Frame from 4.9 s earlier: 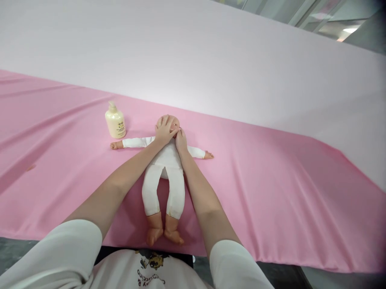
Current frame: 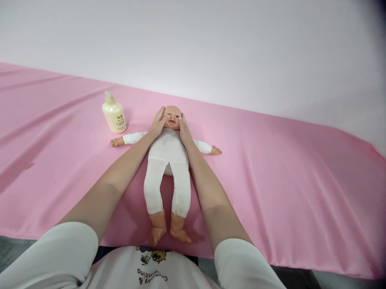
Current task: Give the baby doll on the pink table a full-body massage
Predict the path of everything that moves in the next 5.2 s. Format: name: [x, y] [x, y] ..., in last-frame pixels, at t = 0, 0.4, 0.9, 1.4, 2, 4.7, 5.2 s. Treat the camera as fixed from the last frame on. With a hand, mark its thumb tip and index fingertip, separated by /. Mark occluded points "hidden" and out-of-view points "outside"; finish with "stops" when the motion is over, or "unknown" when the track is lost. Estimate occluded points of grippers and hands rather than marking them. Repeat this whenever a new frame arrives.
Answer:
left hand: [169, 115]/[165, 105] [167, 116]/[164, 106] [166, 114]/[165, 106] [170, 116]/[165, 106] [171, 118]/[164, 106] [167, 111]/[167, 106] [165, 123]/[163, 107]

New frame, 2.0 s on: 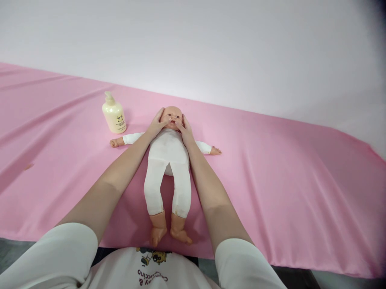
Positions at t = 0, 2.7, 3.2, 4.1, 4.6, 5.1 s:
left hand: [171, 118]/[164, 106] [167, 112]/[167, 106] [165, 123]/[163, 107] [164, 117]/[163, 107] [168, 121]/[164, 107] [168, 115]/[164, 107]

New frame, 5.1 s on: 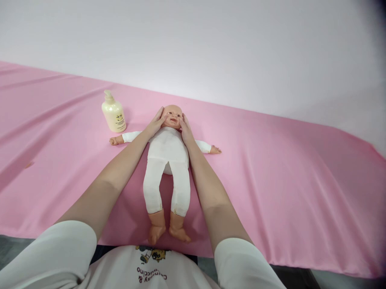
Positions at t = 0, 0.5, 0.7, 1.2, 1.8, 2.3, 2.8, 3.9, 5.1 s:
left hand: [168, 114]/[164, 106] [164, 112]/[164, 106] [164, 112]/[164, 106] [164, 112]/[164, 107] [170, 118]/[167, 106] [172, 122]/[171, 109] [169, 120]/[166, 108] [114, 99]/[138, 92] [93, 90]/[110, 81]
right hand: [180, 117]/[182, 111] [182, 117]/[182, 113] [182, 117]/[182, 113] [182, 117]/[181, 113] [176, 119]/[182, 112] [171, 124]/[181, 109] [171, 125]/[181, 112] [107, 85]/[117, 66] [66, 66]/[83, 52]

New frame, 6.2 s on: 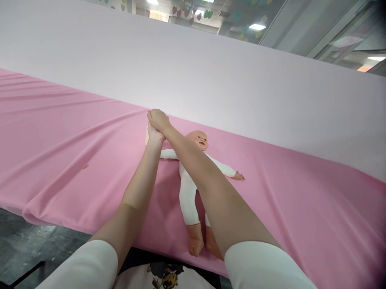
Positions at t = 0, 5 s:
left hand: [151, 114]/[160, 111] [201, 165]/[199, 150]
right hand: [148, 111]/[148, 120] [198, 155]/[197, 147]

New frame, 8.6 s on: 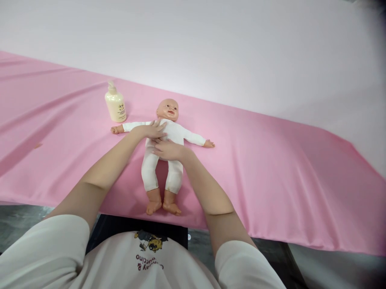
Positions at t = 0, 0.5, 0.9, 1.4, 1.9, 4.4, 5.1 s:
right hand: [152, 151]/[149, 141] [166, 128]/[168, 118] [185, 128]/[187, 129] [185, 132]/[185, 127] [184, 144]/[188, 134] [193, 129]/[212, 122] [186, 133]/[184, 122]

